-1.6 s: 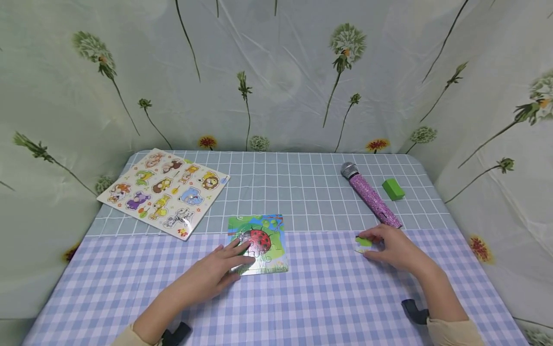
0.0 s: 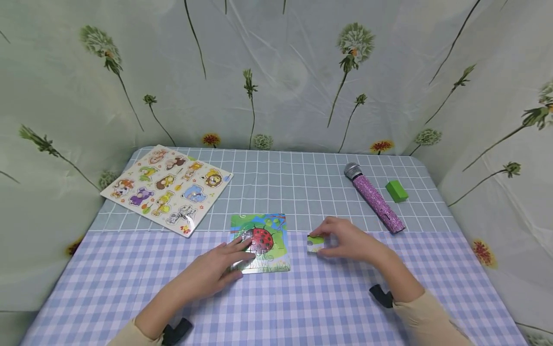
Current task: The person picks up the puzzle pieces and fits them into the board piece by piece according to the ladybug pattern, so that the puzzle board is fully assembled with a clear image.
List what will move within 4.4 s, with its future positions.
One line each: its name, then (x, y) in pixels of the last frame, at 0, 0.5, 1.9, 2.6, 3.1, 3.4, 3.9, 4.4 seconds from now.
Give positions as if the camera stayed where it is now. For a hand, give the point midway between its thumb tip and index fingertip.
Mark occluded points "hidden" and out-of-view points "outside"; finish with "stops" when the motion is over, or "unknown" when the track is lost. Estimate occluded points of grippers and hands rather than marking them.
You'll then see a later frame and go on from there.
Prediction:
small green jigsaw piece: (315, 243) (302, 248) (276, 251) (275, 250) (275, 250) (274, 252) (273, 252) hidden
left hand: (245, 268) (235, 254) stops
right hand: (312, 248) (298, 252) (274, 262) stops

